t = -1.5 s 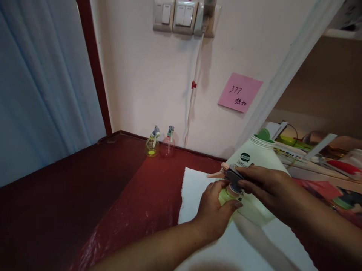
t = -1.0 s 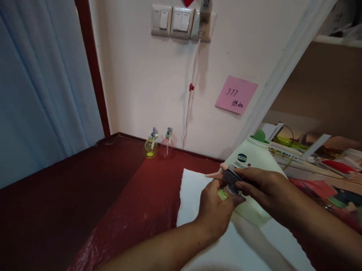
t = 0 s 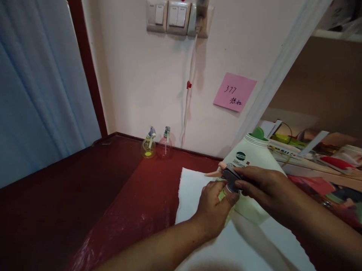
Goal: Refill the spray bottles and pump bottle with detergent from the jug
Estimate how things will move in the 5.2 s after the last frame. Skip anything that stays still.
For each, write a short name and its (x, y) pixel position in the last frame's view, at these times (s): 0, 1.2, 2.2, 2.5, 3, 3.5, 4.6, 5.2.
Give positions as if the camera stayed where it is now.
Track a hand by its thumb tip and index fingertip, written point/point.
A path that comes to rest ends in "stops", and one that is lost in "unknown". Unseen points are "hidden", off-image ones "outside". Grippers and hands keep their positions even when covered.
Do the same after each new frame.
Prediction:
large yellow-green spray bottle with grey and pink trigger: (227, 196) (226, 195) (226, 201) (227, 196) (227, 196) (226, 201) (223, 202) (227, 200)
left hand: (240, 194)/(238, 185) (241, 195)/(233, 182) (237, 191)/(238, 184) (245, 200)/(231, 178) (241, 195)/(234, 180) (238, 193)/(239, 187) (219, 179)/(224, 179) (235, 186)/(226, 177)
right hand: (235, 180)/(223, 178) (233, 178)/(225, 181) (235, 180)/(223, 179) (235, 179)/(225, 180) (235, 180)/(225, 181) (234, 180)/(221, 178) (224, 218)/(227, 184) unknown

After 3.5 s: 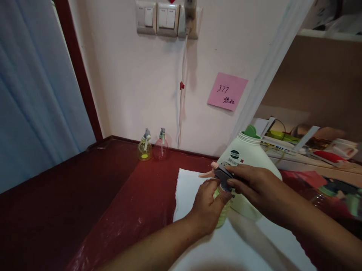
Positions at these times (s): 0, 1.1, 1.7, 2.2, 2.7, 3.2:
large yellow-green spray bottle with grey and pink trigger: (221, 200) (218, 202) (222, 199) (224, 203) (228, 207) (230, 207)
left hand: (232, 192)/(234, 185) (214, 179)/(219, 179) (229, 185)/(221, 176) (228, 184)/(221, 176) (227, 182)/(224, 175) (231, 183)/(222, 169)
right hand: (228, 179)/(216, 177) (220, 218)/(222, 183) unknown

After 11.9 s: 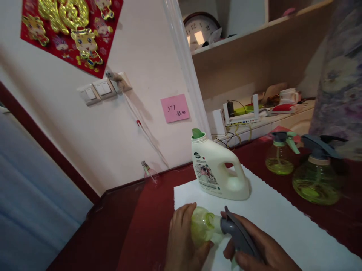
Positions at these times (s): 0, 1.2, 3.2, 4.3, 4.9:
small round yellow bottle: (203, 226) (176, 204) (188, 213) (188, 219) (188, 219)
grey spray head with pale green trigger and tube: (235, 232) (252, 230) (302, 245) hidden hidden
white detergent jug with green spout: (217, 170) (217, 170) (213, 172) (231, 199) (225, 198)
left hand: (207, 242)/(196, 205) (185, 205)/(173, 193) (196, 222)/(178, 194) (190, 207)/(185, 193) (192, 203)/(188, 193)
right hand: (232, 242)/(220, 215) (245, 232)/(232, 217) (221, 162)/(226, 161) (230, 183)/(227, 162) (227, 187)/(225, 170)

